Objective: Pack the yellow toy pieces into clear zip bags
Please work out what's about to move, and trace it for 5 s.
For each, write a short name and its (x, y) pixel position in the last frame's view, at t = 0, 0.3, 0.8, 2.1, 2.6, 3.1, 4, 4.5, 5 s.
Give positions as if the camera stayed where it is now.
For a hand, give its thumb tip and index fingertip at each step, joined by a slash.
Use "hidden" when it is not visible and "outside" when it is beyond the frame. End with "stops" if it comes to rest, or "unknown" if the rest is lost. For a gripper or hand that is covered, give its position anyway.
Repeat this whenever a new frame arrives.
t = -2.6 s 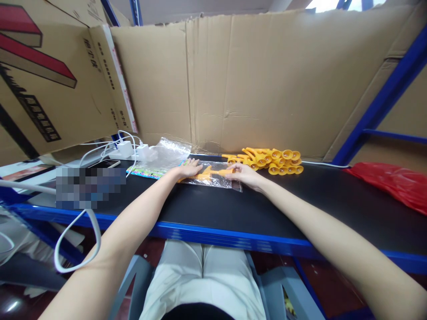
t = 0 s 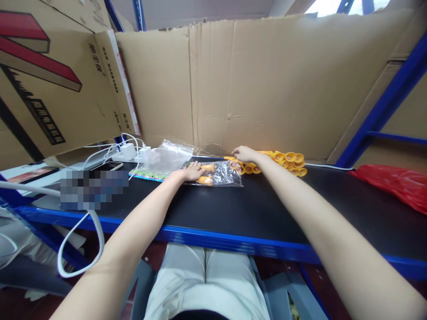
yellow toy horn: (235, 159) (233, 158) (232, 145) (247, 158) (240, 173) (230, 169) (227, 171) (225, 173) (220, 170)
right hand: (237, 158)/(230, 158) (234, 162)/(227, 163) (229, 147)/(230, 143) (245, 157)/(244, 160) (249, 177)/(246, 174) (234, 169)/(237, 171) (229, 172)/(231, 173) (231, 175)/(231, 175) (226, 172)/(224, 173)

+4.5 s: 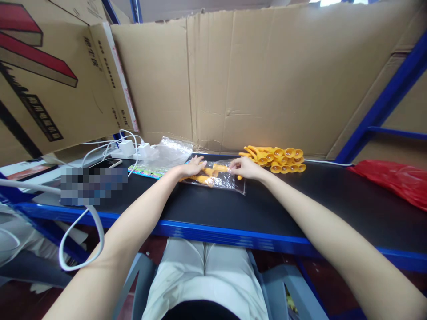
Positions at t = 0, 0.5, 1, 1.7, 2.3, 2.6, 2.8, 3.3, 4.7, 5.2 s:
clear zip bag with colorful header: (215, 176) (214, 175) (215, 175) (214, 170) (214, 169) (214, 171) (214, 171) (214, 171) (215, 169) (214, 166)
yellow toy horn: (223, 169) (218, 166) (218, 166) (214, 162) (213, 160) (215, 163) (215, 162) (216, 161) (210, 161) (210, 161)
left hand: (207, 161)/(204, 157) (206, 157)/(206, 155) (207, 168)/(206, 156) (203, 164)/(202, 156) (200, 163)/(202, 154) (201, 163)/(204, 154) (201, 163)/(204, 155) (201, 164)/(204, 156) (203, 167)/(207, 167) (200, 166)/(203, 166)
right hand: (229, 172)/(230, 171) (225, 168)/(223, 170) (227, 173)/(228, 168) (225, 170)/(229, 163) (225, 167)/(224, 162) (225, 168)/(227, 172) (226, 167)/(228, 172) (223, 165)/(225, 169) (234, 163)/(233, 165) (244, 174)/(244, 173)

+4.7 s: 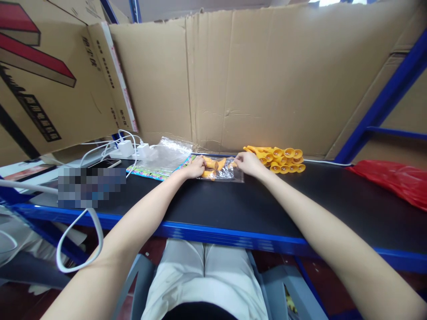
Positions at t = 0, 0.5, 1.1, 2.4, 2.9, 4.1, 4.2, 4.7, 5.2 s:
yellow toy horn: hidden (249, 173) (248, 182) (229, 169) (222, 164) (216, 167) stops
right hand: (234, 164)/(233, 165) (244, 174)/(244, 173) (245, 179)/(242, 178) (237, 170)/(237, 173) (233, 165)/(231, 167) (231, 170)/(234, 170) (231, 168)/(235, 173) (230, 162)/(236, 176) (233, 168)/(235, 171)

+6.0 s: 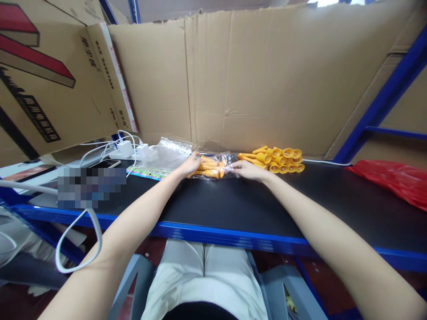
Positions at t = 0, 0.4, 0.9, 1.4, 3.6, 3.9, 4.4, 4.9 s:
yellow toy horn: (253, 162) (252, 167) (246, 164) (255, 143) (229, 165) (229, 167) (221, 168) (218, 167)
right hand: (231, 171)/(224, 173) (251, 158)/(248, 159) (247, 166)/(247, 167) (248, 145)/(250, 145) (234, 161)/(233, 160) (232, 164)/(232, 164) (226, 167)/(224, 170) (229, 169)/(229, 170)

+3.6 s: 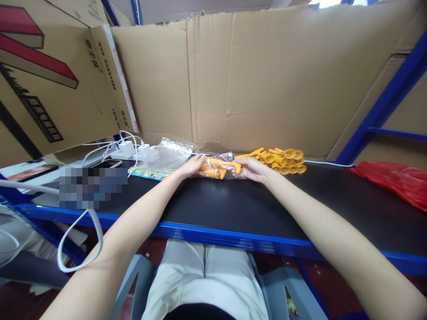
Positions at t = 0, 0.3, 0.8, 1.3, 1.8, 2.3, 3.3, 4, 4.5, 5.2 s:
clear zip bag with colorful header: (213, 167) (215, 169) (215, 170) (215, 169) (215, 170) (215, 169) (213, 176) (214, 175) (216, 182) (215, 185)
yellow toy horn: (230, 165) (230, 168) (222, 168) (219, 167) (217, 166) (216, 166) hidden hidden hidden hidden
right hand: (236, 161)/(235, 161) (234, 165)/(233, 164) (227, 168)/(226, 171) (230, 170)/(230, 171) (234, 174)/(234, 176) (231, 166)/(236, 169) (237, 164)/(244, 174) (239, 161)/(238, 159) (239, 161)/(238, 161) (234, 168)/(233, 166)

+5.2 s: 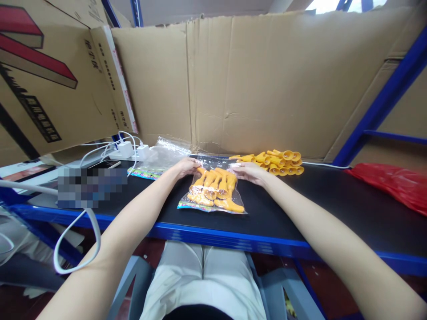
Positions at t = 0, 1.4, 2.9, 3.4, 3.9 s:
left hand: (203, 165)/(202, 166) (197, 164)/(204, 167) (195, 156)/(201, 158) (198, 158)/(203, 160) (199, 159)/(205, 160)

